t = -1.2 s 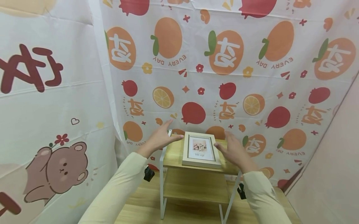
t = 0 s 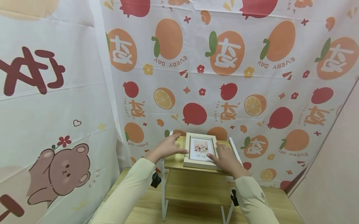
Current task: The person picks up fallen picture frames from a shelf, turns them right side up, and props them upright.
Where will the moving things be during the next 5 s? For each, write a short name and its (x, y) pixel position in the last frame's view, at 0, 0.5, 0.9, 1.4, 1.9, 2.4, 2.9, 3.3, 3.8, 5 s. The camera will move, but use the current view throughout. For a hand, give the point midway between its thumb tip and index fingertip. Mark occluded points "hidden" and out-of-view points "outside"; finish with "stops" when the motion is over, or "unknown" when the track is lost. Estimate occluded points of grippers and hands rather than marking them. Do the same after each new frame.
light wooden picture frame: (201, 150) (201, 150) (202, 150) (201, 150) (201, 150) (201, 150) (201, 148) (201, 147) (202, 143) (205, 138)
left hand: (175, 143) (177, 145) (178, 147) (179, 149) (179, 150) (179, 150) (180, 149) (180, 148) (179, 145) (181, 141)
right hand: (203, 149) (204, 151) (205, 152) (206, 154) (208, 153) (208, 153) (206, 154) (207, 150) (205, 148) (213, 144)

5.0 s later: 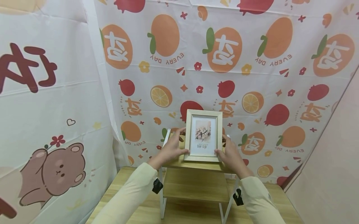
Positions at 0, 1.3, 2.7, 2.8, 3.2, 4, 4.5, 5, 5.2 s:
left hand: (179, 140) (179, 142) (179, 145) (179, 146) (179, 145) (178, 146) (178, 147) (179, 149) (181, 151)
right hand: (210, 142) (213, 142) (213, 139) (213, 139) (215, 129) (188, 119) (185, 120) (186, 121) (188, 123)

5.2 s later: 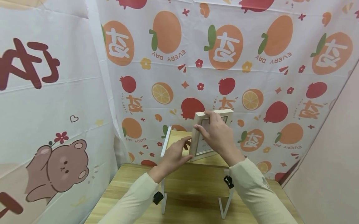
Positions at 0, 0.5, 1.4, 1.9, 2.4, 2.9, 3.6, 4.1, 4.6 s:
light wooden picture frame: (209, 134) (209, 136) (211, 135) (214, 134) (216, 134) (217, 133) (214, 132) (209, 132) (208, 133)
left hand: (183, 147) (188, 150) (195, 151) (198, 151) (201, 150) (203, 149) (199, 149) (190, 147) (187, 146)
right hand: (190, 120) (195, 122) (202, 120) (206, 119) (209, 119) (209, 118) (204, 118) (197, 118) (194, 120)

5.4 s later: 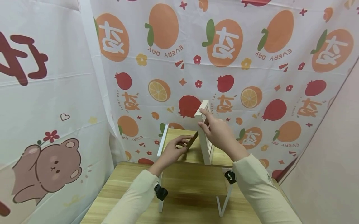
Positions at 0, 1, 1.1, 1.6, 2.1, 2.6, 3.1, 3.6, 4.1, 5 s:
left hand: (181, 142) (180, 139) (180, 139) (187, 147) (191, 149) (194, 149) (191, 148) (187, 147) (185, 145) (178, 142)
right hand: (189, 117) (188, 116) (188, 116) (188, 116) (189, 116) (189, 116) (187, 115) (187, 111) (191, 108) (208, 107)

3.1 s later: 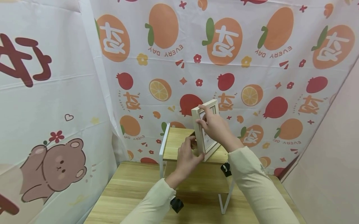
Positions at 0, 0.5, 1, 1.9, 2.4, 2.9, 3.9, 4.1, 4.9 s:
left hand: (192, 146) (188, 145) (186, 143) (179, 141) (179, 140) stops
right hand: (188, 114) (187, 110) (191, 107) (208, 105) (211, 106) (214, 106) stops

